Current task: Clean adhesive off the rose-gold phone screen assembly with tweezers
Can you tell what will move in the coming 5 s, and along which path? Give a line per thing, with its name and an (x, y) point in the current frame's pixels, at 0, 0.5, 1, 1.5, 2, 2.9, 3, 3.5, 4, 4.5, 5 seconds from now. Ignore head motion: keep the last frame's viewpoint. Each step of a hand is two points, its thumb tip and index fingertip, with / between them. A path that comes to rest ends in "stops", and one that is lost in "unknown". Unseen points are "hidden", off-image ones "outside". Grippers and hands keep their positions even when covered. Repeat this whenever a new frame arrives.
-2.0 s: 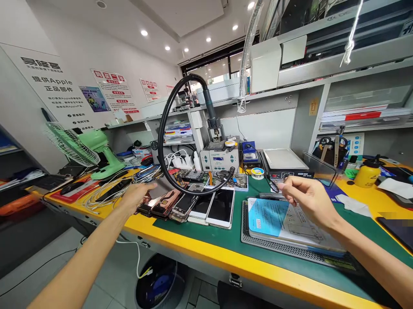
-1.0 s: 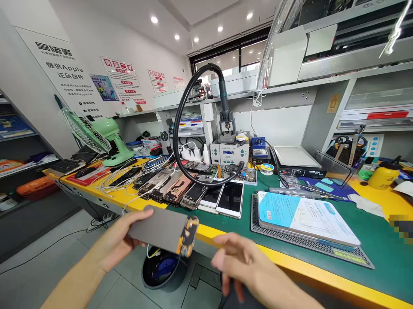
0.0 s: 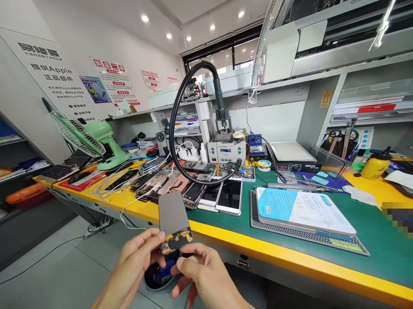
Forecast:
gray-backed phone display panel: (174, 221) (176, 189) (194, 186) (195, 188) (198, 189) (197, 189) (197, 189) (198, 190) (197, 189) (194, 189) (192, 188)
left hand: (168, 232)/(165, 240) (169, 188)/(169, 192) (184, 184)/(184, 186) (190, 189)/(186, 192) (197, 193)/(187, 194) (198, 201)/(192, 193) (197, 202)/(192, 193) (200, 201)/(196, 195) (197, 205)/(198, 197) (195, 207)/(200, 199) (194, 205)/(199, 199)
right hand: (174, 259)/(178, 254) (231, 198)/(228, 191) (288, 166)/(284, 169) (294, 168)/(292, 172) (295, 169)/(291, 172) (290, 171)/(287, 177) (290, 171)/(286, 178) (290, 172)/(286, 179) (230, 172)/(233, 174) (203, 176)/(207, 176) (202, 175)/(206, 175)

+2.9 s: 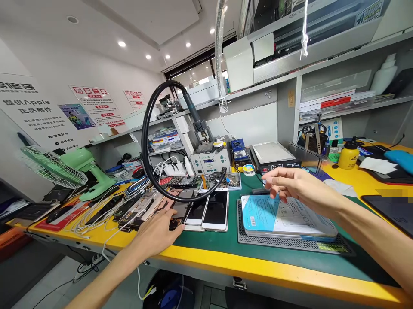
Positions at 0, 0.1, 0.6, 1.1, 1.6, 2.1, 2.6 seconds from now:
left hand: (182, 224)/(177, 214) (181, 224)/(177, 214) (185, 223)/(181, 216) (182, 228)/(184, 217) (180, 230)/(185, 220) (178, 228)/(183, 220) (174, 224)/(177, 221)
right hand: (264, 178)/(264, 184) (263, 178)/(263, 184) (262, 179)/(263, 185) (209, 186)/(214, 188) (189, 193)/(193, 191) (188, 191)/(193, 189) (186, 190)/(191, 188)

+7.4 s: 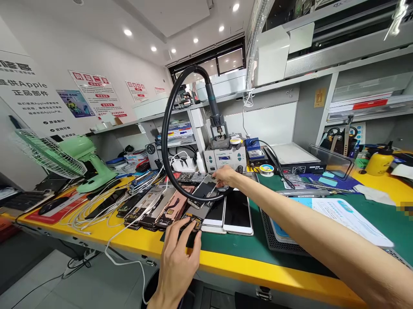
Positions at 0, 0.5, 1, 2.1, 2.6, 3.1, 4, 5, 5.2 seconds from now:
black phone screen with silver frame: (203, 191) (199, 201) (197, 203) (198, 208) (197, 209) (193, 210) stops
left hand: (195, 234)/(197, 223) (196, 232)/(198, 228) (196, 232)/(197, 227) (196, 232)/(197, 227) (196, 234)/(198, 228) (199, 234)/(200, 224) (160, 229)/(160, 218) (171, 217)/(166, 210) (170, 215)/(164, 206)
right hand: (209, 171)/(211, 172) (203, 178)/(205, 180) (202, 179)/(204, 179) (206, 188)/(209, 187) (202, 187)/(206, 186) (197, 187)/(199, 185) (203, 182)/(205, 179) (208, 171)/(212, 171) (212, 178)/(214, 179)

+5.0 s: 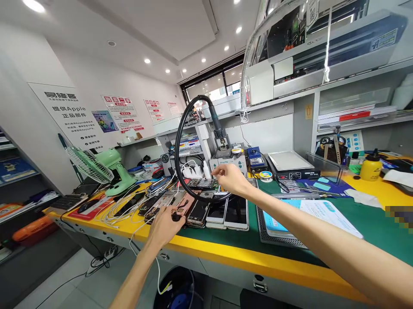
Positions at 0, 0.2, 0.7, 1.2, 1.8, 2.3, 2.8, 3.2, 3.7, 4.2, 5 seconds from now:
cracked rose-gold phone screen assembly: (183, 206) (183, 206) (180, 205) (175, 202) (168, 200) (166, 216) (181, 218) (187, 219) (192, 224) (200, 223) (257, 187)
left hand: (182, 215)/(178, 209) (181, 213)/(176, 206) (175, 208)/(173, 205) (169, 203)/(168, 202) (158, 205)/(163, 206) (158, 245)/(157, 231) (179, 255)/(165, 235) (185, 253)/(175, 232) (195, 259)/(195, 239) unknown
right hand: (210, 176)/(213, 176) (212, 181)/(214, 182) (214, 196)/(212, 197) (201, 228)/(205, 228) (198, 237)/(195, 234) (178, 224)/(175, 221) (180, 223)/(174, 231) (186, 223)/(184, 229) (191, 242)/(201, 226) (201, 243)/(209, 226) (258, 189)/(258, 194)

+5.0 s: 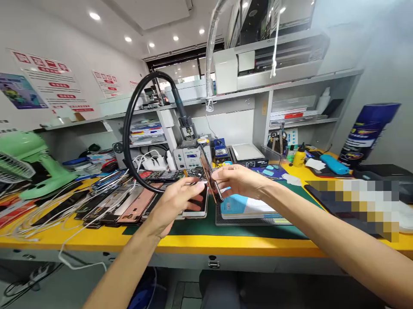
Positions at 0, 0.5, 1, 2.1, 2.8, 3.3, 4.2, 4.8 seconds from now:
cracked rose-gold phone screen assembly: (210, 176) (231, 170) (230, 176) (228, 177) (229, 173) (228, 178) (226, 184) (226, 182)
left hand: (203, 184)/(204, 180) (234, 171)/(233, 165) (234, 179)/(235, 167) (228, 185)/(233, 165) (221, 168)/(224, 169) (217, 166)/(219, 166) (216, 167)/(215, 172) (218, 165)/(216, 170)
right hand: (211, 178)/(213, 182) (234, 177)/(232, 172) (233, 187)/(234, 176) (236, 191)/(234, 177) (236, 184)/(238, 175) (246, 165)/(245, 168) (242, 176)/(236, 179) (246, 180)/(237, 181)

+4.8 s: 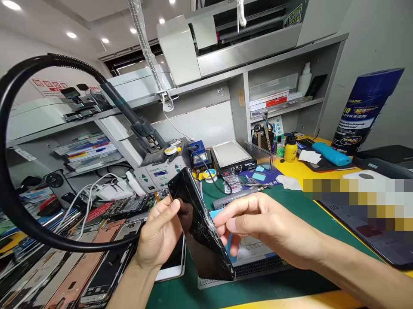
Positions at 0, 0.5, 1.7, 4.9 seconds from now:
cracked rose-gold phone screen assembly: (201, 226) (200, 226) (201, 198) hidden
left hand: (182, 201)/(185, 203) (182, 201)/(186, 200) (178, 191)/(184, 191) unknown
right hand: (228, 232)/(215, 232) (229, 229)/(215, 230) (228, 211)/(231, 218) unknown

